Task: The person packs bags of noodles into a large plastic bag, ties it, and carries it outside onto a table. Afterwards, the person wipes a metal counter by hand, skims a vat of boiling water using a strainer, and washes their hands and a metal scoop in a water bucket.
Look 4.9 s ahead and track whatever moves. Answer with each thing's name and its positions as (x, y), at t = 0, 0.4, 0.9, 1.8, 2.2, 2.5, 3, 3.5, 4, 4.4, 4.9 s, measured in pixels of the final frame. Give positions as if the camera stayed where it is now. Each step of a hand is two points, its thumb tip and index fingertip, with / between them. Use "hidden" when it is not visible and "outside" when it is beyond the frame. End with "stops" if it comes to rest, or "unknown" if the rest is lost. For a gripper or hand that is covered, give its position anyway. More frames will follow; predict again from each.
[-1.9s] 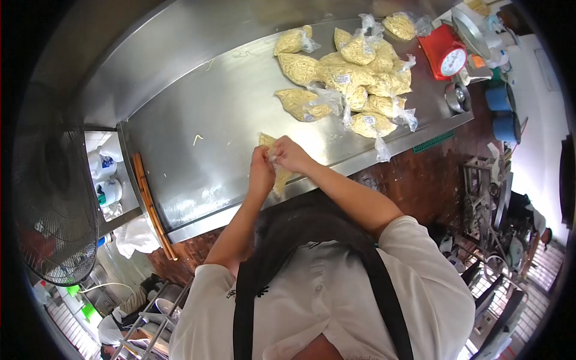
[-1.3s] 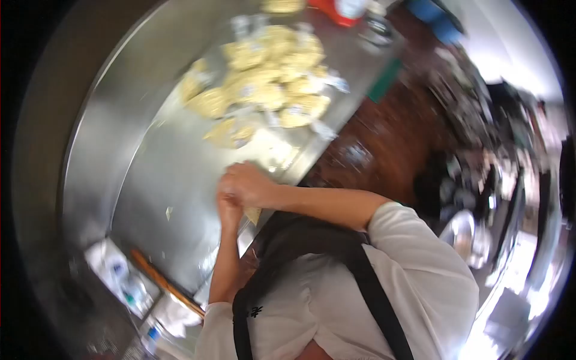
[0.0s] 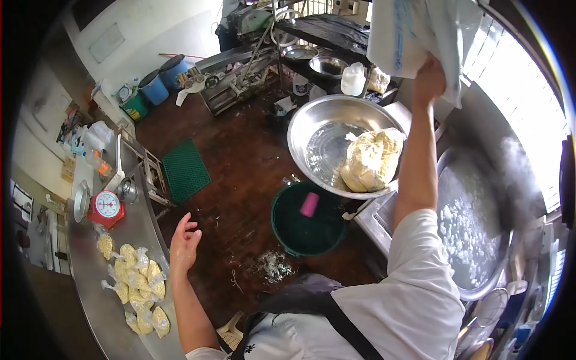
large clear plastic bag with blue print: (441, 45) (452, 56) (426, 53) (233, 239) (179, 283) (157, 315) (175, 341) (180, 332) (170, 323) (164, 333) (170, 345)
small bag of noodles: (137, 301) (137, 301) (137, 301) (137, 301) (137, 301) (137, 301) (137, 301) (136, 303) (93, 320) (141, 340) (159, 348)
small bag of noodles: hidden hidden hidden hidden hidden hidden hidden hidden (92, 336) (124, 356) (142, 353)
left hand: (199, 234)/(189, 214) (263, 203)/(260, 184) (401, 85)/(385, 73) (210, 219)/(215, 217) (184, 298)/(181, 292) (157, 333)/(155, 332) outside outside (169, 348)/(175, 346) (151, 349)/(162, 344) (173, 359)/(185, 355)
right hand: (423, 58)/(429, 55) (447, 80)/(443, 85) (432, 68)/(433, 66) (253, 214)/(249, 208) (164, 299)/(176, 297) (158, 296)/(151, 288) (137, 303)/(122, 293) (147, 305)/(146, 299) (93, 309)/(97, 309) (132, 329)/(134, 331) (159, 336)/(160, 333)

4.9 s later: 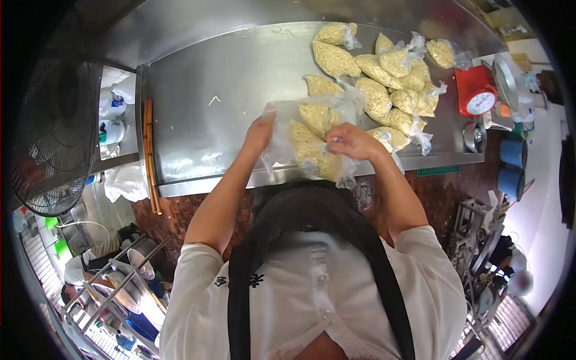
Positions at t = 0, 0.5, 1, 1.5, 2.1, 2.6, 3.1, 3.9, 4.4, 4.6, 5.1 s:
large clear plastic bag with blue print: (301, 135) (288, 124) (359, 92) (354, 101) (312, 105) (356, 99) (324, 116) (316, 111) (318, 105) (316, 108) (312, 105)
small bag of noodles: (322, 88) (322, 88) (322, 88) (322, 88) (322, 88) (322, 88) (322, 88) (353, 92) (294, 106) stops
small bag of noodles: (335, 59) (335, 59) (335, 59) (335, 59) (335, 59) (335, 59) (335, 59) (335, 59) (335, 59) (323, 76) (332, 72)
small bag of noodles: (335, 34) (335, 34) (335, 34) (335, 34) (335, 34) (323, 31) (328, 23) (331, 19) (322, 30) (323, 38) (379, 102)
small bag of noodles: (313, 153) (332, 145) (405, 208) (341, 110) (321, 107) (321, 107) (321, 107) (321, 107) hidden hidden hidden
small bag of noodles: (317, 117) (326, 115) (361, 156) (338, 80) (288, 105) (288, 105) (288, 105) (288, 105) hidden hidden hidden
small bag of noodles: (396, 62) (396, 62) (396, 62) (396, 62) (392, 63) hidden hidden (377, 67) stops
left hand: (270, 110)/(271, 124) (231, 113)/(230, 112) (345, 53)/(328, 73) (317, 153)/(299, 161) (249, 104)/(267, 109) (247, 54)/(277, 56) (219, 71)/(254, 78) (243, 87)/(275, 87) (235, 83)/(264, 81) (237, 91)/(264, 88) (238, 66)/(264, 70)
right hand: (329, 147)/(332, 145) (352, 138)/(359, 136) (442, 152)/(427, 156) (373, 95)/(370, 86) (395, 44)/(408, 38) (343, 31)/(347, 27) (349, 11)/(337, 17) (360, 91)/(368, 94) (318, 42)/(330, 21) (320, 65)/(326, 48) (382, 80)/(379, 71)

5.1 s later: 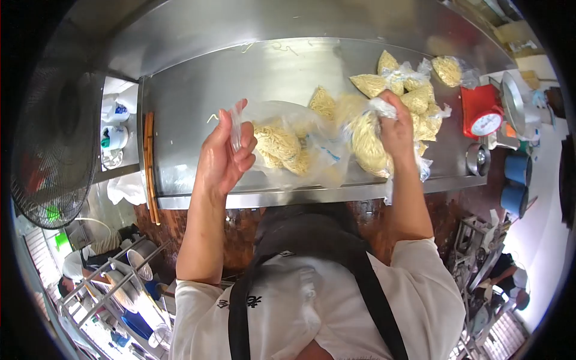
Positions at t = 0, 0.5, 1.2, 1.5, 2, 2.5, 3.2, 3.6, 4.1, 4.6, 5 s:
large clear plastic bag with blue print: (295, 144) (289, 150) (291, 153) (334, 156) (361, 152) (361, 146) (355, 163) (362, 174) (379, 146) (359, 143) (352, 144)
small bag of noodles: (367, 142) (274, 138) hidden hidden hidden hidden hidden hidden hidden hidden hidden
small bag of noodles: (370, 85) (370, 85) (370, 85) (370, 85) (383, 84) (343, 169) (343, 169) hidden hidden hidden hidden
small bag of noodles: (375, 119) (375, 119) (375, 119) (375, 119) (375, 119) (375, 119) (381, 123) (370, 131) (359, 138) (359, 138) hidden
small bag of noodles: (404, 147) (404, 147) (404, 147) (404, 147) (404, 147) (404, 147) (404, 147) (404, 147) (402, 147) (420, 139) (314, 153)
small bag of noodles: (412, 126) (412, 126) (412, 126) (412, 126) (412, 126) (412, 126) (412, 126) (412, 126) (412, 126) (474, 139) (303, 119)
left hand: (218, 107)/(250, 104) (226, 130)/(235, 135) (197, 116)/(234, 119) (185, 116)/(248, 100) (278, 129)/(303, 127) (263, 121)/(300, 123) (285, 102)/(314, 107) (290, 166)/(294, 158) (310, 149)/(319, 142) (288, 101)/(316, 96) (259, 122)/(290, 110)
right hand: (376, 112)/(373, 102) (317, 117)/(330, 98) (335, 177)/(343, 162) (406, 150)/(398, 124) (391, 78)/(393, 81) (393, 110)/(396, 93) (377, 135)/(404, 100) (425, 159)/(427, 137) (412, 148)/(415, 151) (434, 156)/(435, 152) (324, 144)/(319, 135)

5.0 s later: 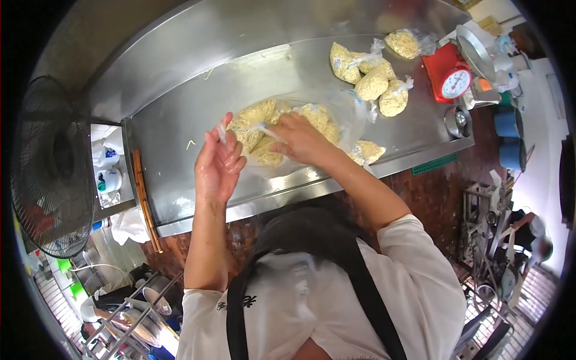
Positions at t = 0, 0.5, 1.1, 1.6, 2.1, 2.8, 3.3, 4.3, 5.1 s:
large clear plastic bag with blue print: (292, 130) (309, 133) (302, 128) (276, 138) (283, 136) (310, 106) (312, 109) (300, 117) (288, 125)
small bag of noodles: (268, 149) (288, 149) hidden hidden hidden hidden hidden hidden hidden
small bag of noodles: (252, 121) (266, 116) hidden hidden hidden hidden hidden hidden hidden
small bag of noodles: (367, 152) (370, 147) (399, 82) (347, 96) (283, 141) (307, 132) stops
small bag of noodles: (393, 98) (393, 98) (395, 104) (285, 89) hidden hidden hidden hidden hidden
small bag of noodles: (343, 63) (343, 63) (343, 63) (343, 63) (343, 63) (343, 63) (360, 50) (259, 122) (253, 126)
small bag of noodles: (372, 85) (372, 85) (372, 85) (372, 85) (372, 85) (372, 85) (372, 85) (372, 85) (404, 83)
left hand: (204, 130)/(233, 116) (223, 118)/(246, 109) (220, 129)/(239, 117) (215, 121)/(235, 109) (214, 136)/(235, 121) (210, 115)/(237, 106) (230, 123)/(243, 113) (217, 123)/(244, 114) (213, 137)/(232, 122)
right hand: (278, 139)/(271, 133) (352, 149)/(363, 131) (405, 73)/(406, 75) (350, 56)/(340, 53) (267, 147)/(265, 122) (356, 43)/(365, 26) (370, 54)/(369, 49) (265, 167)/(266, 156) (415, 73)/(416, 58)

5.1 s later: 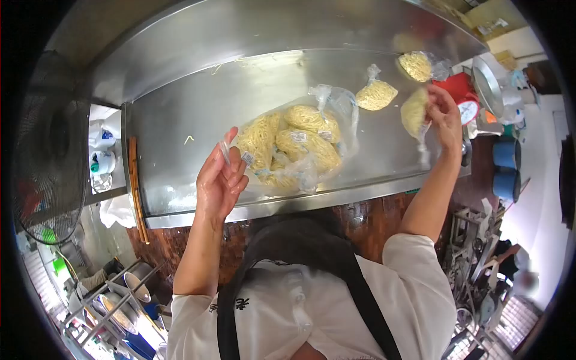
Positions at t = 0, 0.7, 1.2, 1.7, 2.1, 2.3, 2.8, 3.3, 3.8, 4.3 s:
large clear plastic bag with blue print: (295, 144) (295, 142) (293, 142) (292, 146) (285, 155) (284, 151) (291, 162) (302, 144) (309, 144) (301, 183)
small bag of noodles: (415, 112) (377, 143) (282, 160) (282, 160) (282, 160) (282, 160) (282, 160) hidden hidden hidden
small bag of noodles: (376, 94) (376, 94) (373, 96) (416, 129) (286, 145) (296, 171) (296, 171) hidden hidden hidden
left hand: (217, 148)/(237, 132) (218, 143)/(237, 127) (221, 151)/(240, 135) (221, 157)/(236, 137) (214, 163)/(233, 145) (209, 170)/(229, 153) (225, 168)/(239, 166) (317, 150)/(309, 133) (287, 155)/(289, 155) (300, 156)/(321, 176)
right hand: (428, 104)/(431, 89) (386, 138)/(389, 133) (374, 83)/(389, 69) (421, 134)/(425, 125) (298, 152)/(294, 129) (313, 132)/(317, 116) (359, 152)/(362, 161) (318, 139)/(307, 140) (330, 139)/(322, 151) (283, 179)/(292, 188)

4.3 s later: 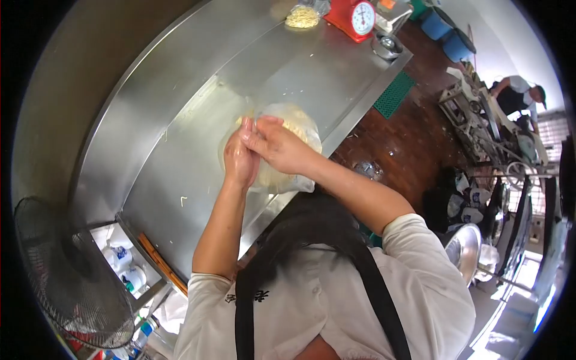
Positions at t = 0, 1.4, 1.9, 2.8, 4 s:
large clear plastic bag with blue print: (275, 148) (307, 158) stops
large tied bag of noodles: hidden (451, 291) (449, 290) (453, 291) (481, 280)
large steel basin: (461, 255) (461, 255) (461, 255) (455, 273) (486, 249)
left hand: (243, 113)/(272, 118) (347, 132)/(340, 133) (447, 222)/(446, 210) (439, 257)/(435, 258) (468, 262)/(465, 267)
right hand: (242, 134)/(261, 144) (457, 276)/(459, 283) (449, 303)/(460, 307) (454, 301)/(457, 295) (509, 293)/(514, 295)

